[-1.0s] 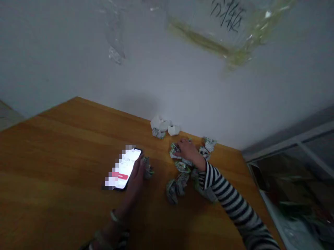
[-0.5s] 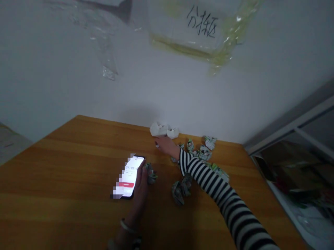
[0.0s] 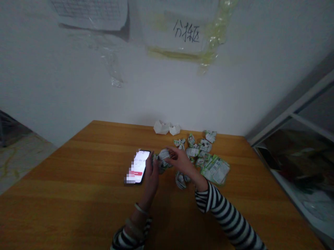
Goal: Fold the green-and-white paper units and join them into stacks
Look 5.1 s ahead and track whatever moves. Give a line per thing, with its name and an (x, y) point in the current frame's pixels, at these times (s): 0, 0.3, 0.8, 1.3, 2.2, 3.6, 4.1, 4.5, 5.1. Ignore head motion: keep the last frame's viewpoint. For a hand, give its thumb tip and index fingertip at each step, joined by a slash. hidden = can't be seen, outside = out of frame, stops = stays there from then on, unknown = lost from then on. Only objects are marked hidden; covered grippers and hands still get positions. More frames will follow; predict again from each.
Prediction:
green-and-white folded paper unit: (157, 162) (163, 166) (170, 171) (172, 171) (179, 177) hidden hidden hidden hidden
green-and-white folded paper unit: (165, 158) (173, 162) (181, 172) (184, 174) (183, 177) hidden hidden hidden (149, 176)
green-and-white folded paper unit: (179, 142) (179, 142) (179, 142) (179, 142) (179, 142) (177, 143) (199, 134) (187, 139) (193, 145)
green-and-white folded paper unit: hidden hidden (182, 152) (182, 152) (182, 152) (182, 152) (183, 143) (181, 144) (177, 147)
left hand: (155, 160)/(154, 152) (164, 164)/(161, 154) (168, 171)/(168, 157) (174, 173)/(172, 157) (183, 183)/(181, 162) (168, 158)/(166, 149) (179, 145)/(179, 143) unknown
right hand: (164, 159)/(165, 147) (174, 166)/(174, 150) (183, 176)/(179, 163) (185, 176)/(182, 170) (182, 184)/(179, 176) (181, 148)/(179, 149) (201, 137)/(201, 138) (190, 140)/(190, 140) (196, 148)/(197, 147)

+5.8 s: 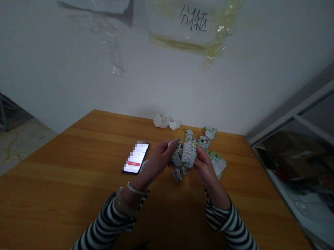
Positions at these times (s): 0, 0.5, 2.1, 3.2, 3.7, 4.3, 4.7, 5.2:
green-and-white folded paper unit: (189, 153) (189, 155) hidden (161, 141) stops
green-and-white folded paper unit: (189, 134) (189, 134) (187, 134) (203, 161) (185, 162) (182, 167) (184, 167) (185, 167)
green-and-white folded paper unit: (184, 154) (184, 154) (184, 154) (180, 146) (172, 159) (173, 156) (176, 156) (178, 157)
right hand: (187, 156)/(189, 154) (192, 156)/(192, 157) (184, 132)/(186, 127) (205, 162)/(205, 159) (188, 162)/(191, 164) (184, 165)/(186, 161) (185, 167)/(188, 161) (186, 167)/(189, 161)

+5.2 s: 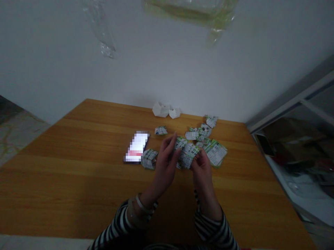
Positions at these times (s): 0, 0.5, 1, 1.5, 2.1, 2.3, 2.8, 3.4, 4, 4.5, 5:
green-and-white folded paper unit: (188, 155) (188, 153) (181, 148) (163, 143) stops
green-and-white folded paper unit: (180, 146) (177, 150) (172, 145) hidden hidden hidden hidden hidden hidden hidden hidden
green-and-white folded paper unit: (185, 155) (185, 155) (185, 155) (185, 155) (187, 152) (185, 151) (190, 158) (189, 162) (191, 163) (193, 164) (195, 164)
left hand: (180, 150)/(178, 133) (180, 154)/(173, 137) (178, 149)/(173, 135) (135, 137)/(126, 126) (181, 158)/(179, 154) (185, 163)/(180, 158) (177, 148)/(178, 153) (176, 148)/(180, 153) (179, 145)/(187, 150) (180, 147)/(184, 153) (180, 148)/(184, 155)
right hand: (189, 155)/(192, 149) (188, 156)/(191, 152) (181, 150)/(180, 155) (169, 143)/(171, 147) (190, 154)/(191, 157) (186, 154)/(187, 158) (193, 160)/(196, 166) (191, 165)/(189, 168) (191, 167)/(191, 171) (193, 168)/(195, 173) (195, 169)/(198, 174)

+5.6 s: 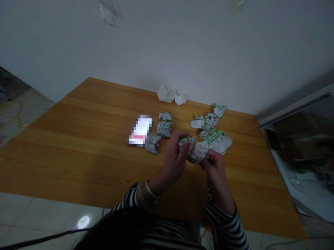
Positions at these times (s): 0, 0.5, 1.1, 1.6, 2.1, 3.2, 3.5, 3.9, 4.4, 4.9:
green-and-white folded paper unit: (199, 151) (202, 152) (201, 151) (197, 152) (193, 150) (198, 140) (207, 143) (208, 150) (185, 143) (193, 144)
left hand: (187, 141)/(189, 139) (184, 141)/(190, 141) (186, 144)/(191, 141) (189, 151)/(195, 145) (190, 157)/(196, 146) (186, 133)/(187, 137) (203, 156)/(191, 142) (200, 163)/(190, 151) (175, 144)/(164, 131) (193, 123)/(200, 117)
right hand: (199, 156)/(202, 163) (199, 158)/(199, 162) (200, 158)/(202, 164) (201, 158)/(202, 164) (199, 158)/(201, 164) (192, 148)/(187, 152) (190, 159)/(182, 158) (189, 169)/(183, 169) (181, 149)/(183, 155) (210, 136)/(206, 135)

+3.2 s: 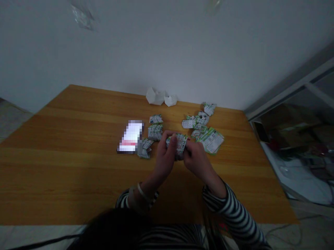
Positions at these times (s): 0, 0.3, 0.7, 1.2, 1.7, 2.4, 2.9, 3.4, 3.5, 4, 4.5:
green-and-white folded paper unit: (180, 145) (185, 148) (188, 155) (173, 148) (176, 147) stops
green-and-white folded paper unit: (188, 124) (188, 124) (188, 124) (188, 124) (191, 122) (175, 122) (174, 135) (183, 143) (182, 143) hidden hidden
green-and-white folded paper unit: (197, 134) (197, 134) (197, 134) (197, 134) (198, 131) (207, 132) (193, 141) (193, 144) (190, 145) (187, 143) (185, 135)
left hand: (176, 136)/(177, 140) (194, 157)/(182, 144) (192, 165)/(181, 154) (166, 147)/(154, 135) (183, 124)/(190, 117) (178, 117)/(180, 118) (179, 130)/(179, 134) (187, 137)/(186, 139) (186, 137)/(185, 140) (188, 134)/(185, 137) (179, 125)/(173, 118)
right hand: (184, 150)/(179, 155) (183, 161)/(175, 162) (183, 172)/(177, 172) (174, 152)/(176, 157) (201, 135)/(198, 134) (207, 134)/(206, 137) (196, 143)/(198, 144) (193, 146)/(197, 150) (192, 147)/(195, 151) (192, 144)/(194, 147) (189, 134)/(189, 135)

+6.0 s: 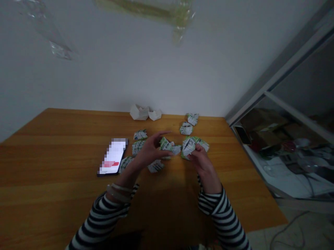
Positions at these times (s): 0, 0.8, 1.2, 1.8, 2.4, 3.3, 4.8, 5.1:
green-and-white folded paper unit: (188, 147) (173, 153) (171, 156) (161, 133) (159, 132) (159, 132) hidden hidden
green-and-white folded paper unit: (186, 128) (186, 128) (186, 128) (186, 128) (185, 128) (193, 136) (177, 148) (179, 149)
green-and-white folded paper unit: hidden hidden hidden hidden hidden (188, 124) (157, 138) (156, 139)
left hand: (174, 155)/(172, 133) (168, 151)/(170, 142) (166, 153)/(171, 145) (150, 139)/(148, 129) (175, 133)/(172, 127) (193, 125)/(190, 125) (164, 142)/(161, 139) (160, 142)/(161, 142)
right hand: (186, 150)/(186, 146) (177, 154)/(179, 157) (174, 159)/(176, 164) (169, 131)/(167, 131) (186, 133)/(186, 131) (198, 140)/(197, 137) (179, 151)/(181, 151) (180, 153)/(183, 153)

